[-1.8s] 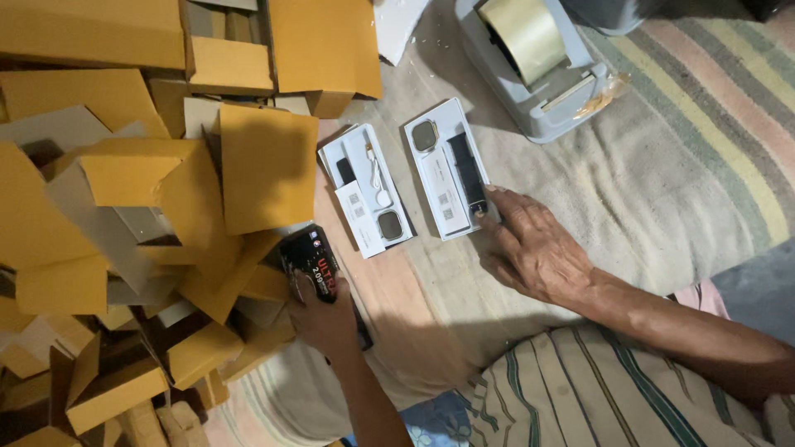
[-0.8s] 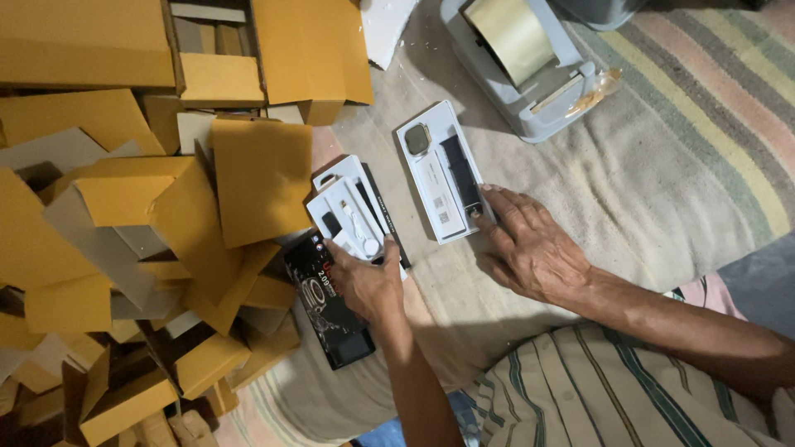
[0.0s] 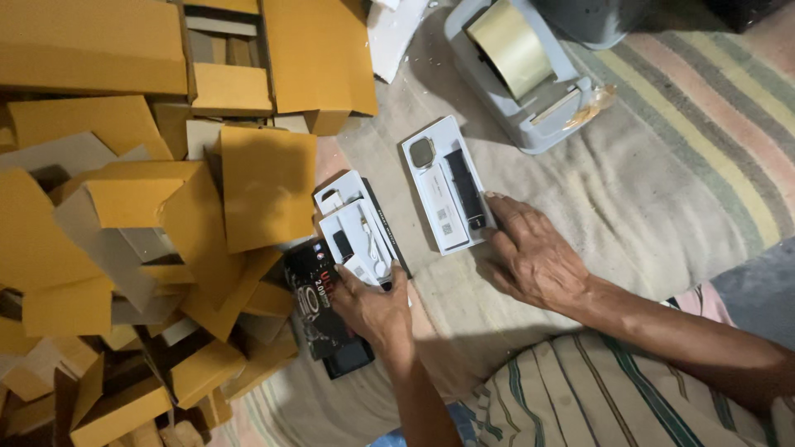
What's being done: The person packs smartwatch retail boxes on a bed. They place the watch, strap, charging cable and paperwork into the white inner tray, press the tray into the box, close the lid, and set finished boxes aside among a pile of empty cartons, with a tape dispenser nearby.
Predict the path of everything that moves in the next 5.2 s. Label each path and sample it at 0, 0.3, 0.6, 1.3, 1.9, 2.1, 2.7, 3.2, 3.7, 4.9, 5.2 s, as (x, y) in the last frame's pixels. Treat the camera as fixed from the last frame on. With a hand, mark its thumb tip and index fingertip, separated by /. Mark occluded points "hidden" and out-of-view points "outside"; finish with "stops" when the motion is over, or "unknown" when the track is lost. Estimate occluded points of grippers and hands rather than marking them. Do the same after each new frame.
white molded inner tray: (448, 185) (452, 189) (441, 184) (440, 183) (455, 242) (454, 261) (426, 294) (447, 234) (439, 222) (435, 207) (435, 207)
square smartwatch body: (421, 151) (424, 155) hidden hidden (433, 155) (433, 155) (433, 155) (433, 155) (433, 155) (452, 175) (458, 162)
black ribbed watch strap: (465, 187) (470, 192) hidden hidden hidden hidden hidden hidden (488, 222) stops
white paper leaflet: (441, 206) (445, 210) (464, 201) (509, 178) stops
left hand: (397, 264)/(333, 264) (421, 248)/(403, 237) (416, 232)/(408, 208) (499, 203)/(422, 198) (446, 256)/(449, 235) (428, 266)/(426, 248) (391, 296)/(388, 278) (410, 235)/(392, 220) (431, 207)/(410, 185) (460, 267)/(434, 245) (472, 258)/(433, 236)
right hand: (487, 267)/(489, 231) (492, 251)/(498, 231) (491, 244)/(476, 233) (506, 275)/(506, 216) (522, 274)/(511, 230) (509, 277)/(494, 244) (410, 215)/(404, 175) (466, 208)/(460, 172) (585, 91)/(591, 66) (474, 143)/(433, 153) (509, 112)/(441, 132)

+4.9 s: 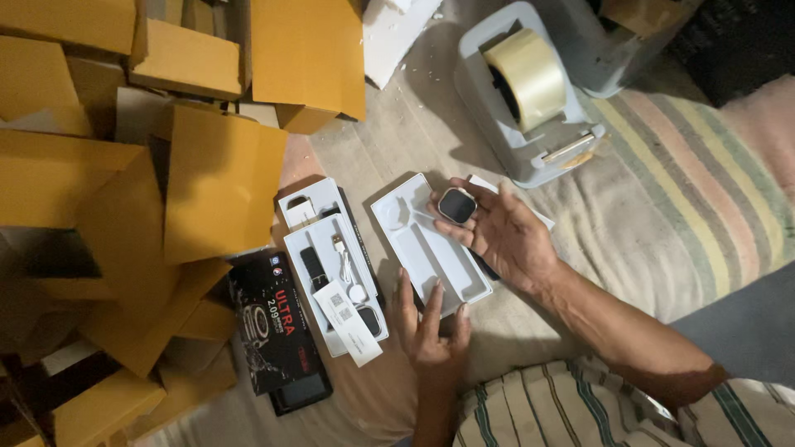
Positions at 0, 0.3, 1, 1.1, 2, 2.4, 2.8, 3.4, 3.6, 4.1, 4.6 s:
square smartwatch body: (456, 205) (464, 192) (459, 194) (461, 194) (429, 213) (428, 213) (420, 223) (414, 227) (422, 226) (448, 238) (433, 236)
left hand: (463, 306)/(439, 281) (472, 295)/(433, 269) (467, 288)/(432, 258) (464, 289)/(428, 260) (350, 217)/(406, 161) (350, 214)/(403, 159) (358, 204)/(401, 170) (352, 188)/(417, 136) (351, 201)/(425, 143) (389, 226)/(487, 165) (417, 189)/(418, 162)
right hand: (504, 180)/(448, 182) (545, 154)/(458, 160) (537, 151)/(451, 160) (540, 151)/(454, 160) (551, 158)/(463, 148) (542, 155)/(459, 151) (543, 167)/(455, 165) (558, 174)/(475, 183) (457, 241)/(449, 199) (470, 261)/(463, 226) (476, 222)/(471, 184)

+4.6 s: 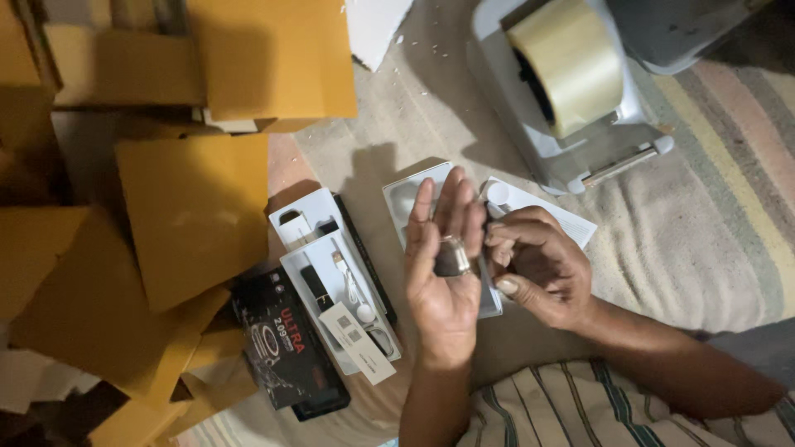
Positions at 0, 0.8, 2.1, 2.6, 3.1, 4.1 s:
square smartwatch body: (451, 257) (460, 258) (470, 271) (458, 271) (465, 275) (397, 205)
left hand: (429, 228)/(430, 184) (440, 229)/(441, 172) (438, 297)/(439, 249) (454, 293)/(437, 262) (484, 309)/(444, 264) (399, 225)/(390, 183)
right hand: (503, 277)/(497, 229) (513, 277)/(502, 220) (493, 280)/(492, 257) (491, 262)/(494, 234) (481, 273)/(469, 239) (475, 335)/(458, 310)

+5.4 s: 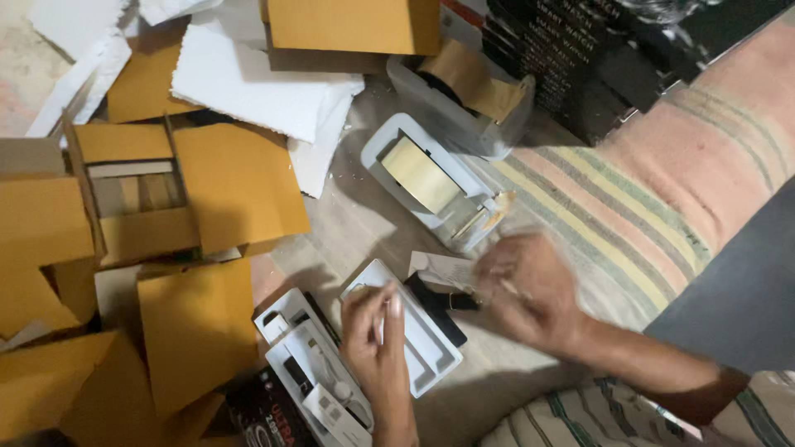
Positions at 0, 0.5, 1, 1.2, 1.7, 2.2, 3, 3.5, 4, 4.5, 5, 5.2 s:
piece of clear tape: hidden hidden (467, 223) (469, 228) (470, 234) (474, 254) (504, 248) (505, 317) (450, 417) (453, 373) (360, 344) (351, 328)
left hand: (397, 298)/(392, 283) (420, 197)/(421, 202) (436, 215)/(429, 208) (434, 214)/(434, 216) (438, 219)/(425, 210) (441, 248)/(446, 250) (494, 238)/(493, 239) (492, 313)/(484, 307) (434, 430)/(420, 421) outside/(373, 436) (425, 436)/(394, 419) (403, 412)/(382, 396)
right hand: (474, 299)/(468, 284) (478, 213)/(473, 159) (495, 239)/(505, 185) (509, 242)/(513, 196) (510, 250)/(518, 205) (516, 251)/(523, 222) (520, 250)/(534, 234) (522, 317)/(516, 277) (493, 436)/(463, 394) (489, 388)/(487, 365) (371, 338)/(389, 324) (361, 320)/(379, 312)

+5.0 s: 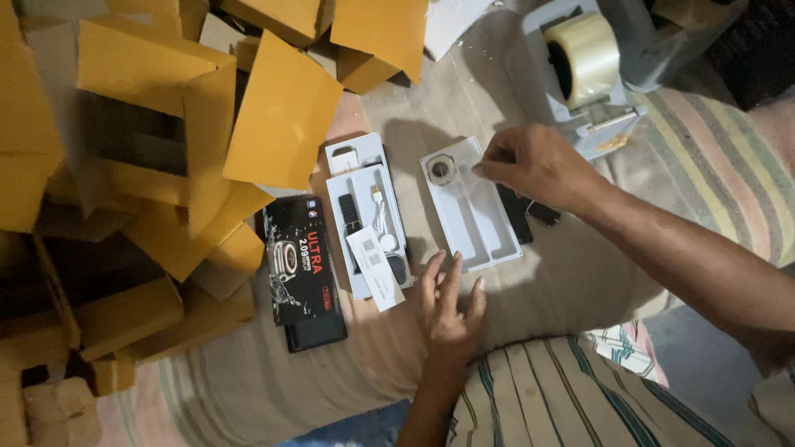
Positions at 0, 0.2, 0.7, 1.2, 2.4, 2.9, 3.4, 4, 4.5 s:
piece of clear tape: (460, 175) (450, 166) (438, 156) (434, 155) (432, 152) (433, 154) stops
left hand: (479, 284)/(458, 256) (460, 261)/(447, 240) (421, 214)/(402, 173) (419, 207)/(402, 159) (445, 193)/(409, 141) (446, 187)/(416, 146) (448, 189)/(415, 144) (453, 198)/(413, 154) (439, 181)/(410, 151)
right hand: (479, 169)/(495, 169) (467, 157)/(481, 162) (451, 143)/(461, 144) (446, 141)/(455, 140) (447, 144)/(457, 143) (445, 143)/(456, 141) (452, 148)/(459, 124) (450, 147)/(454, 130) (423, 185)/(424, 150)

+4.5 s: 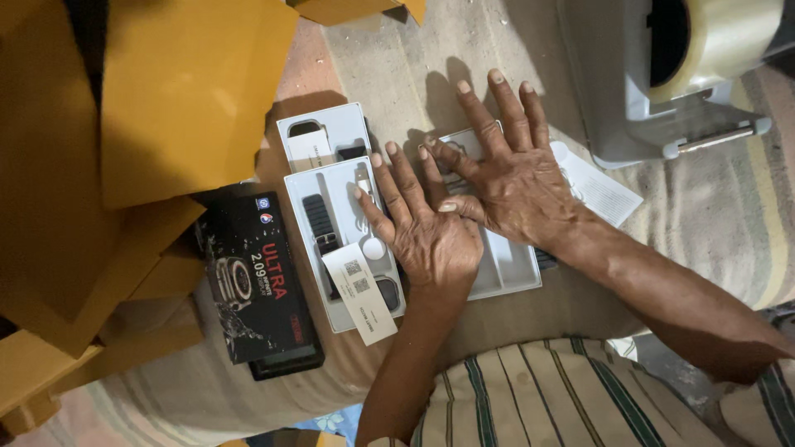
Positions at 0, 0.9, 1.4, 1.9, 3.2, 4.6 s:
left hand: (458, 201)/(417, 153) (487, 225)/(424, 180) (471, 241)/(427, 196) (443, 220)/(424, 190) (445, 207)/(423, 153) (449, 205)/(418, 153)
right hand: (438, 211)/(436, 147) (458, 267)/(452, 190) (458, 272)/(455, 191) (477, 213)/(494, 150) (484, 218)/(496, 145) (471, 230)/(486, 170)

